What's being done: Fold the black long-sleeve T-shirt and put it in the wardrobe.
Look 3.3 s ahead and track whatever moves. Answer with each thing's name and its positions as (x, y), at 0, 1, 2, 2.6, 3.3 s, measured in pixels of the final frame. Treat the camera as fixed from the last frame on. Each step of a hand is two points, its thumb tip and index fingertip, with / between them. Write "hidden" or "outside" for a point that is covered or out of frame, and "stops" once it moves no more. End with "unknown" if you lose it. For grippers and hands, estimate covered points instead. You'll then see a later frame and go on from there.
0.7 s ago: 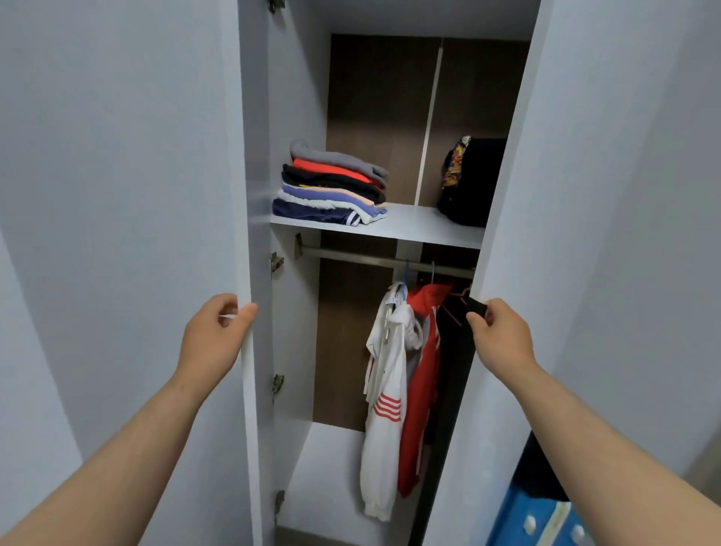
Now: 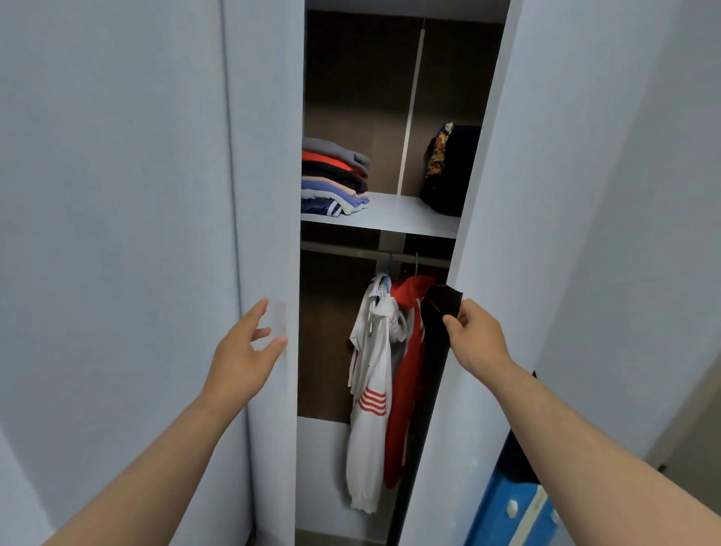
white wardrobe door: (268, 270) (321, 219) (316, 208) stops
white wardrobe door with black handle: (516, 270) (507, 226) (492, 224) stops
left hand: (284, 335)/(269, 297) (366, 287)/(358, 235) (366, 281)/(370, 229) (362, 271)/(370, 227) (361, 267)/(369, 227)
right hand: (448, 314)/(452, 325) (428, 289)/(449, 243) (426, 268)/(434, 229) (434, 270)/(436, 234) (436, 269)/(435, 236)

